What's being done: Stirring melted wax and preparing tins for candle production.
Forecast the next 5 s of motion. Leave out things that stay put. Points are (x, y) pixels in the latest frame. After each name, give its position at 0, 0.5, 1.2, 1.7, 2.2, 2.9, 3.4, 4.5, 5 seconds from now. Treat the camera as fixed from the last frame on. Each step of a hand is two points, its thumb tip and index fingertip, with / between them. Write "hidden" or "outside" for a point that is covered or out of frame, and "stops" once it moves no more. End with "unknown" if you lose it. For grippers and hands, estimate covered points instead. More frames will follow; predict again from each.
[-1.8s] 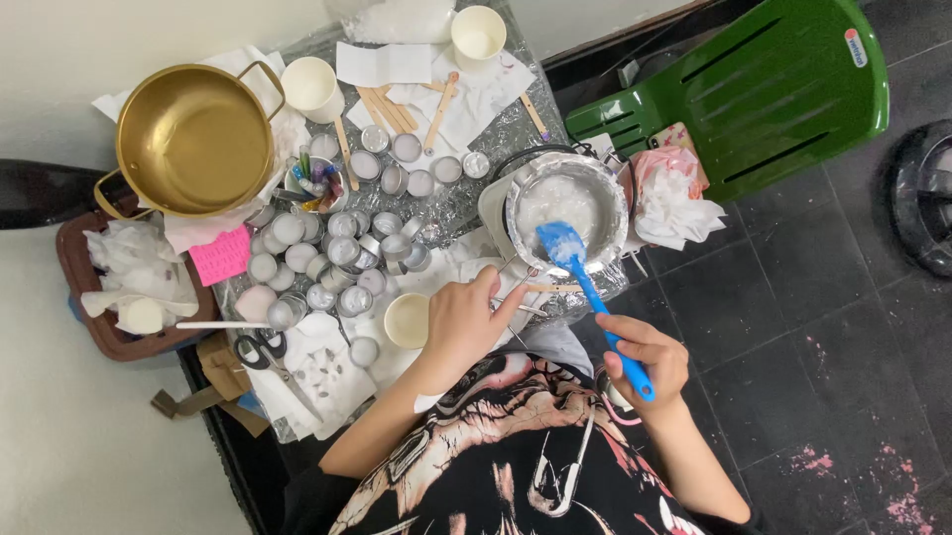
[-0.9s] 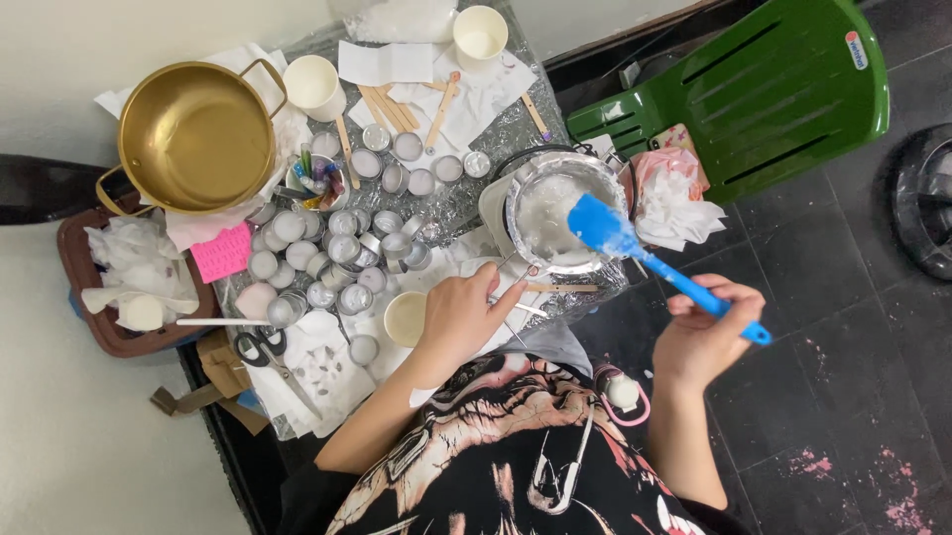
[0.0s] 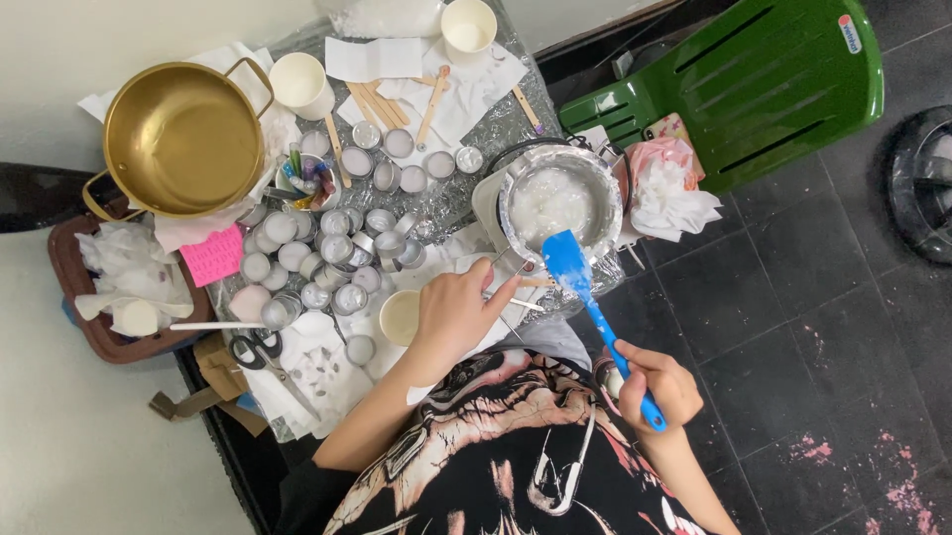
blue silicone spatula: (598, 321) (707, 332) (640, 310) (612, 301) (650, 288) (626, 275) (661, 235) (636, 261) (628, 246)
left hand: (515, 282)/(486, 286) (518, 285)/(487, 289) (531, 292)/(506, 298) (531, 292)/(506, 298) (532, 292)/(505, 297) (536, 293)/(508, 298) (527, 295)/(498, 298) stops
right hand: (638, 362)/(636, 376) (798, 440)/(752, 357) (676, 381)/(660, 352) (669, 362)/(636, 338) (692, 299)/(661, 312) (666, 273)/(644, 270) (752, 250)/(705, 241) (685, 271)/(682, 264) (670, 257)/(669, 253)

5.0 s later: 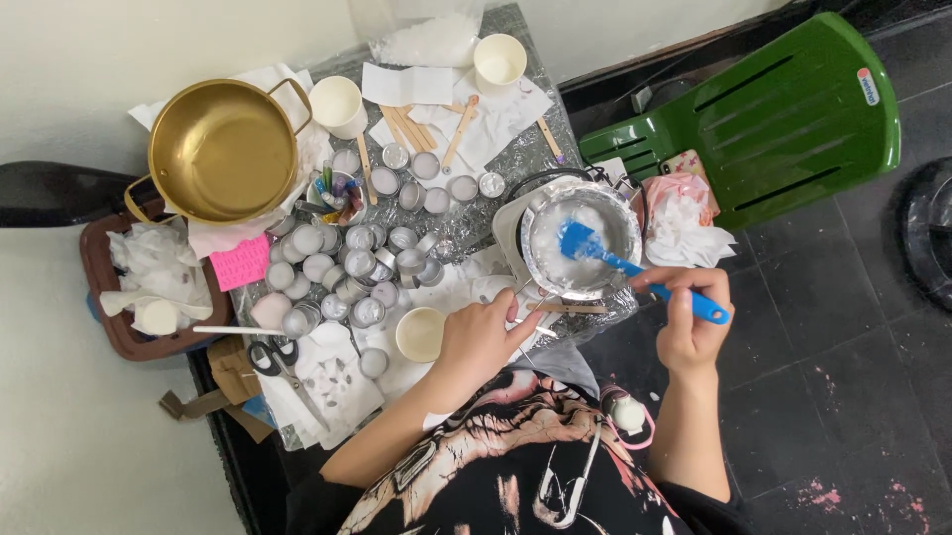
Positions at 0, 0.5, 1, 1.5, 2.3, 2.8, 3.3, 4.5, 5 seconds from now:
blue silicone spatula: (638, 273) (656, 282) (637, 268) (660, 282) (629, 308) (616, 300) (622, 297) (577, 253) (562, 292)
left hand: (537, 318)/(507, 316) (535, 318)/(505, 318) (535, 319)/(505, 317) (535, 319)/(504, 319) (531, 309)/(499, 315) (531, 312)/(498, 317) (531, 313)/(499, 316) (610, 316)/(597, 300) (572, 314)/(563, 315)
right hand: (678, 286)/(677, 282) (715, 286)/(709, 285) (680, 273)/(679, 272) (717, 283)/(711, 287) (640, 361)/(639, 358) (630, 353)/(628, 350) (654, 345)/(653, 333) (648, 323)/(615, 292) (635, 305)/(628, 294)

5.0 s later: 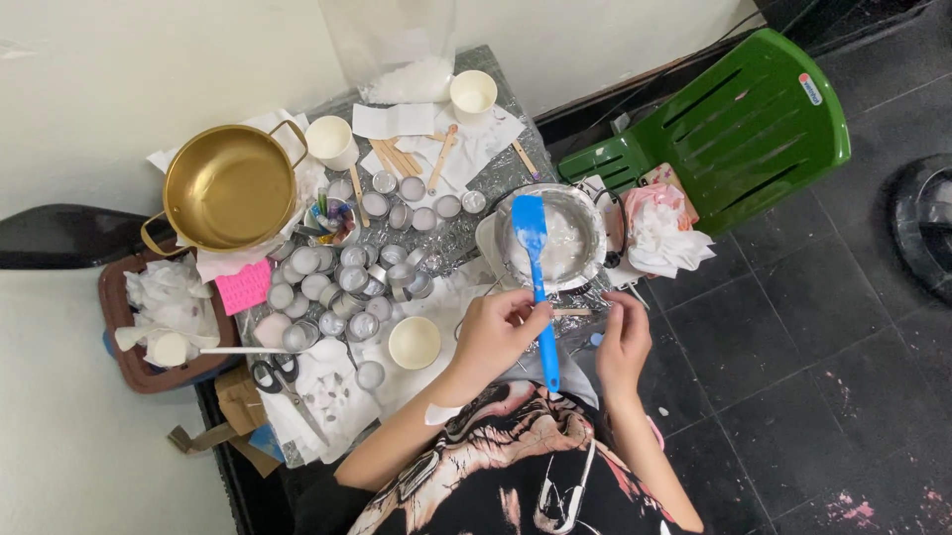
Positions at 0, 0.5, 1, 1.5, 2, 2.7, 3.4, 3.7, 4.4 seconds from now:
blue silicone spatula: (538, 290) (542, 304) (539, 306) (532, 306) (528, 303) (251, 458) (375, 409) (409, 384) (412, 319)
thin metal stirring tool: hidden (593, 295) (596, 296) (613, 290) (551, 351) (504, 334) (564, 333) (568, 335) (588, 259)
left hand: (548, 309)/(542, 313) (530, 323)/(532, 331) (530, 328)/(530, 333) (527, 330)/(530, 335) (543, 326)/(538, 318) (338, 444)/(326, 427) (410, 415)/(401, 394) (414, 408)/(403, 387) (449, 368)/(432, 337)
right hand: (615, 305)/(609, 296) (579, 291)/(600, 281) (576, 293)/(597, 282) (599, 291)/(626, 281) (546, 372)/(539, 352) (514, 344)/(519, 332) (574, 345)/(581, 336) (579, 346)/(578, 334) (596, 264)/(599, 248)

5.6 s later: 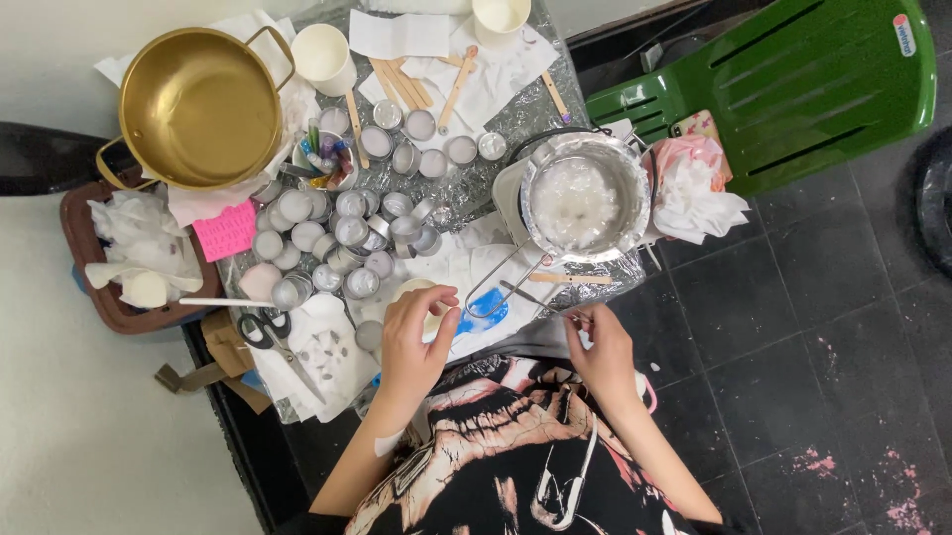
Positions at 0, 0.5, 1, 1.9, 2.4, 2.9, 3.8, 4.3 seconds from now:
thin metal stirring tool: (541, 303) (682, 244) (613, 202) (609, 204) (665, 188) (615, 207) (615, 209) (631, 225)
thin metal stirring tool: hidden hidden (647, 222) (660, 220) (706, 216) (656, 226) (665, 234) (680, 252)
left hand: (458, 310)/(452, 292) (512, 320)/(507, 275) stops
right hand: (566, 322)/(581, 319) (725, 249)/(759, 277) (634, 207)/(654, 216) (640, 206)/(661, 212) (677, 190)/(710, 208) (647, 212)/(660, 217) (646, 215)/(657, 219) (651, 232)/(673, 237)

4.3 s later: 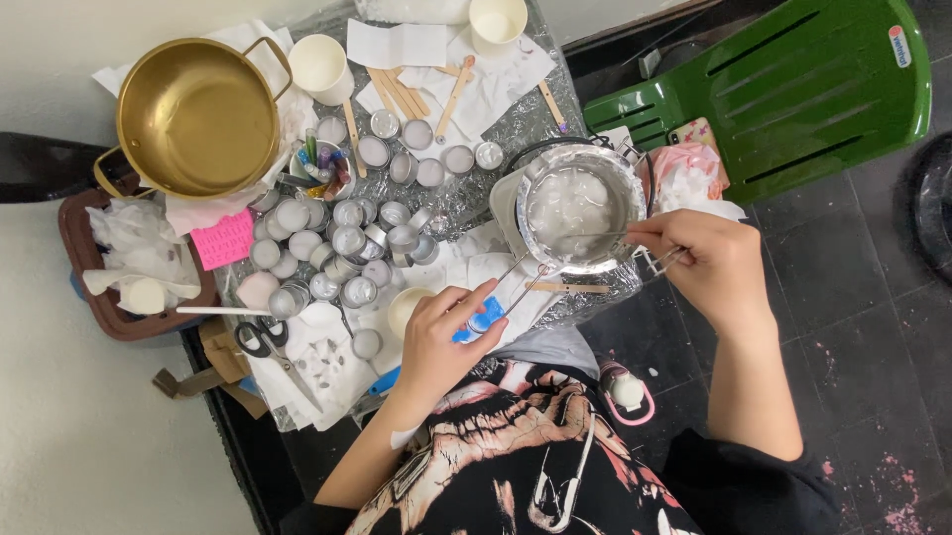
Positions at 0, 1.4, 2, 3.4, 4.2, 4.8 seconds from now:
thin metal stirring tool: (617, 233) (626, 339) (620, 200) (560, 202) (591, 195) (595, 201)
thin metal stirring tool: (666, 260) (605, 283) (527, 226) (499, 236) (518, 226) (546, 226)
left hand: (500, 322)/(497, 282) (590, 293)/(596, 271) (522, 236)/(517, 229) (504, 238)/(497, 235) (519, 235)/(512, 229) (540, 239)/(536, 232)
right hand: (637, 240)/(659, 245) (610, 278)/(643, 315) (630, 206)/(643, 197) (565, 211)/(582, 204) (600, 196)/(612, 192) (606, 201)/(616, 196)

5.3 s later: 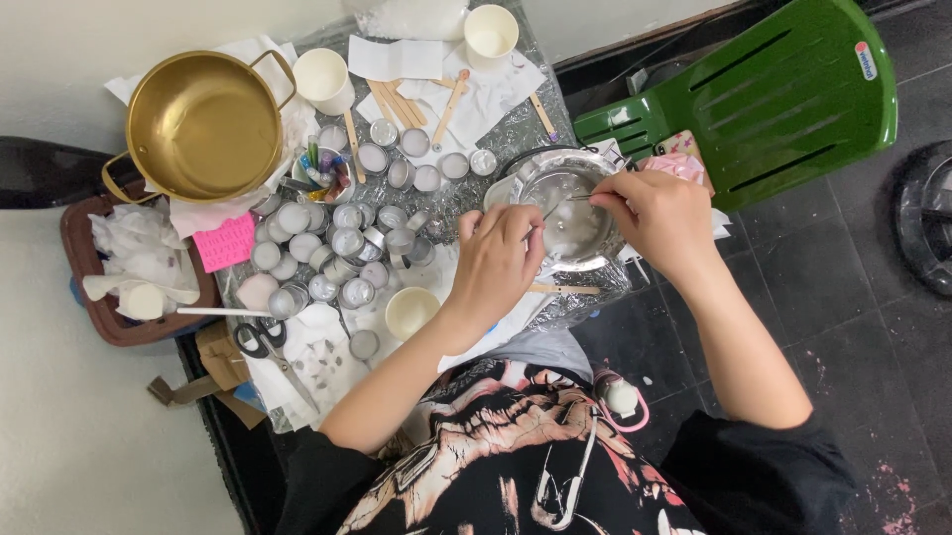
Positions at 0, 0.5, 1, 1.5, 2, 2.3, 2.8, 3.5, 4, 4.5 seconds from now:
thin metal stirring tool: (583, 198) (586, 197) (587, 195) (592, 195) (575, 215) (554, 204) (539, 204) (576, 212) (564, 213) (569, 204)
thin metal stirring tool: (546, 215) (556, 219) (556, 217) (558, 213) (492, 244) (472, 249) (472, 243) (482, 250) stops
left hand: (539, 231)/(536, 222) (547, 239)/(542, 232) (545, 239)/(542, 229) (549, 234)/(548, 224) (493, 253)/(490, 240) (464, 262)/(461, 251) (456, 261)/(451, 255) (483, 255)/(483, 242) (471, 259)/(468, 248) (471, 260)/(466, 251)
right hand: (595, 196)/(602, 193) (598, 195)/(607, 191) (598, 195)/(608, 193) (598, 194)/(608, 192) (581, 217)/(592, 209) (561, 208)/(577, 200) (551, 203)/(558, 195) (588, 203)/(601, 200) (571, 212)/(587, 206) (574, 209)/(586, 203)

